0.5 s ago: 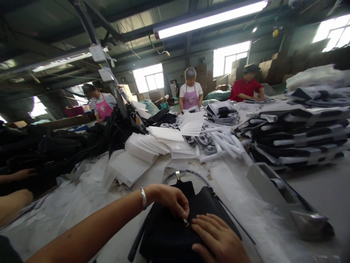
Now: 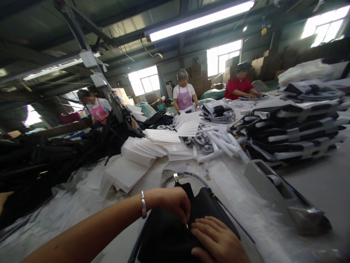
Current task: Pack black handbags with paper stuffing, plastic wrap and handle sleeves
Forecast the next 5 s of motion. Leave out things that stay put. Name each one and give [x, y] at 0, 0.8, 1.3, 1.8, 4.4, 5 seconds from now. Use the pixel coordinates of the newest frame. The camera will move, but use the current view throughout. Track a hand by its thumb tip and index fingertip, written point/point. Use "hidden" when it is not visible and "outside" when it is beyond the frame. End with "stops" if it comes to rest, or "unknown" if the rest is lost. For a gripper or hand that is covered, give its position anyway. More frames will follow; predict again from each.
black handbag with gold clasp: [185, 226] [185, 225] [181, 217] stops
left hand: [188, 225]/[187, 225] [146, 229]/[146, 226] unknown
right hand: [194, 248]/[191, 232] [198, 239]/[191, 229] [201, 243]/[193, 225] [209, 250]/[196, 226] unknown

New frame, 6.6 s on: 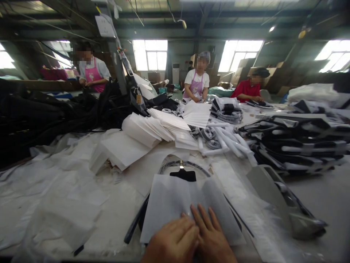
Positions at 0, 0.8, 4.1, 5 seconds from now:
white foam wrapping sheet: [189, 210] [186, 209] [183, 190] [181, 197]
left hand: [188, 244]/[196, 231] [183, 226]/[187, 212] [175, 187]/[175, 184] unknown
right hand: [188, 234]/[183, 217] [195, 216]/[187, 214] [192, 184]/[189, 182] [194, 187]/[193, 193]

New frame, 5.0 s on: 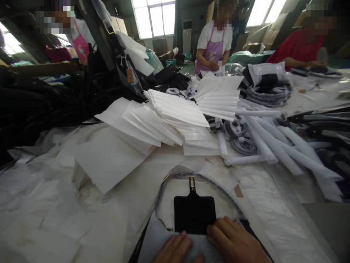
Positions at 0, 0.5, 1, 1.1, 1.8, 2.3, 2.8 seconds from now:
black handbag with gold clasp: [196, 237] [200, 253] outside outside outside outside outside
white foam wrapping sheet: [191, 248] outside outside outside outside stops
right hand: [213, 232]/[210, 236] [211, 217]/[206, 209] outside outside outside outside outside

